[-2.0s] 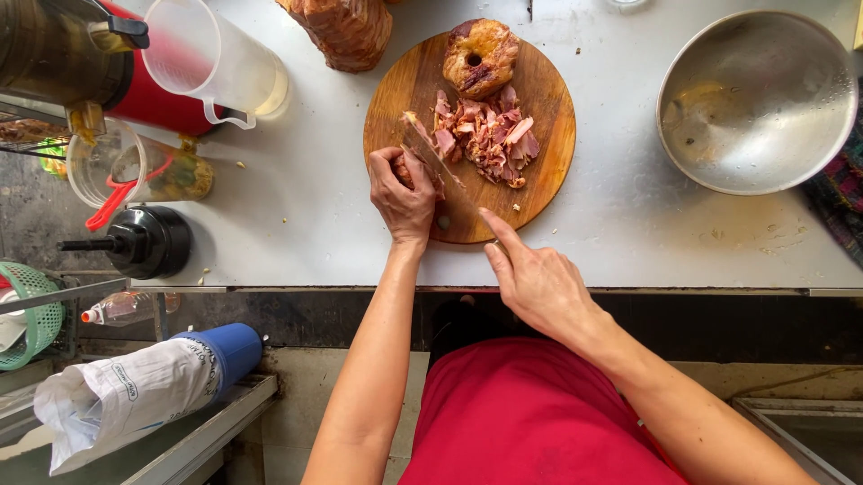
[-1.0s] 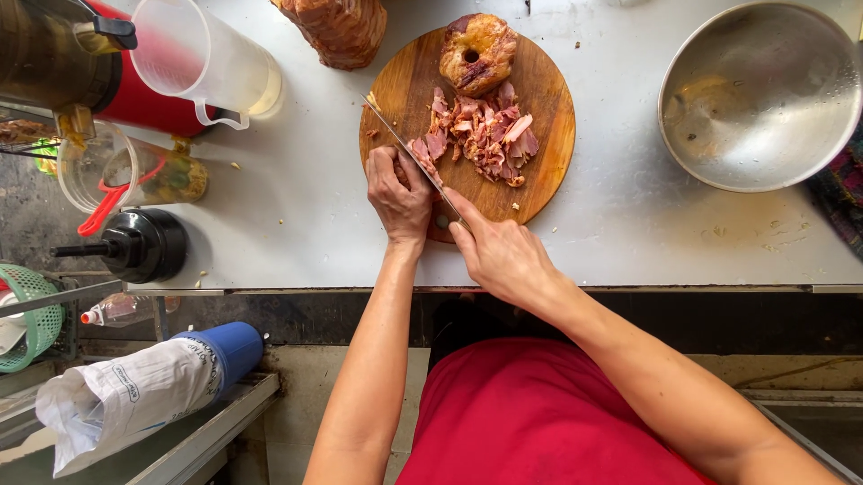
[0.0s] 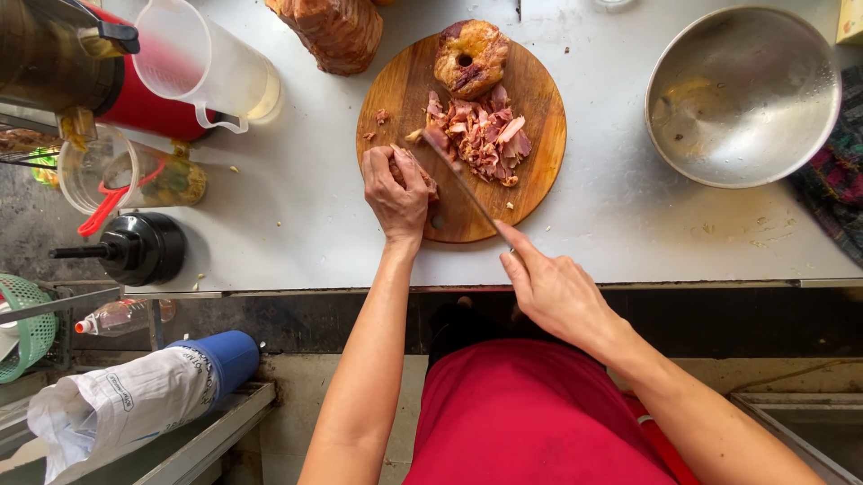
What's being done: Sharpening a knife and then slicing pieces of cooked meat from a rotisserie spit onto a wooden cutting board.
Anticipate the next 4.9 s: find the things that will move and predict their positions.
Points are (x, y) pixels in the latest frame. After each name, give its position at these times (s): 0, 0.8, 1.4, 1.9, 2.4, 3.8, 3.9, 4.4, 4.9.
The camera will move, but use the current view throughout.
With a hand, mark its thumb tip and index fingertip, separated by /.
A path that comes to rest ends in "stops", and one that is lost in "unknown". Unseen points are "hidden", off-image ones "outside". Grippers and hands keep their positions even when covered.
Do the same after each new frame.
kitchen knife: (467, 191) (476, 164) (422, 183) (442, 200) (432, 185) (432, 181) (426, 183) (433, 192) (444, 198)
left hand: (400, 152)/(397, 159) (404, 115)/(403, 104) (399, 155)/(397, 164) (401, 154)/(398, 164) (401, 158)/(400, 167) (397, 153)/(394, 158) (398, 154)/(395, 159) stops
right hand: (507, 260)/(503, 220) (503, 238)/(506, 195) (462, 258)/(462, 214) (483, 274)/(479, 228) (475, 257)/(473, 214) (476, 257)/(474, 215) (469, 259)/(468, 216) (473, 265)/(471, 220) (480, 269)/(476, 225)

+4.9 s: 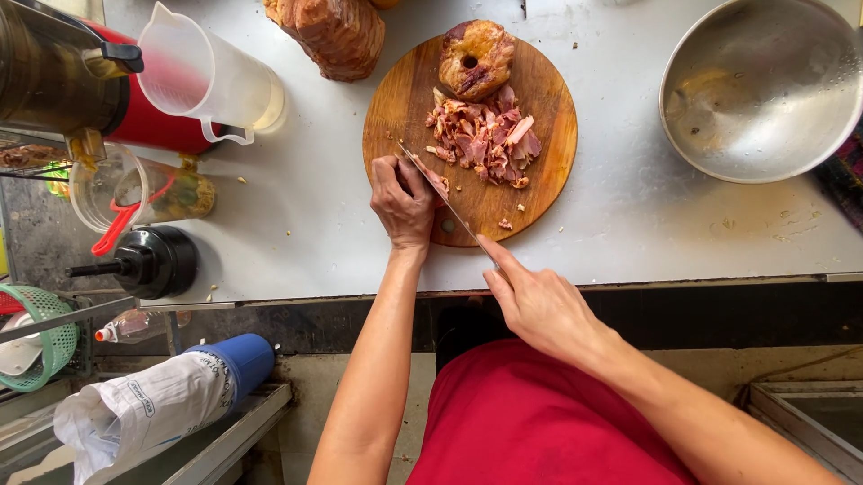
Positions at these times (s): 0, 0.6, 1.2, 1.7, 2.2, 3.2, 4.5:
kitchen knife: (446, 201) (432, 185) (456, 214) (455, 175) (427, 187) (444, 200) (471, 195)
right hand: (485, 272)/(480, 227) (476, 257)/(472, 214) (511, 296)/(507, 252) (493, 258)/(492, 217) (475, 264)/(470, 219) (485, 270)/(480, 224) (518, 266)/(513, 225)

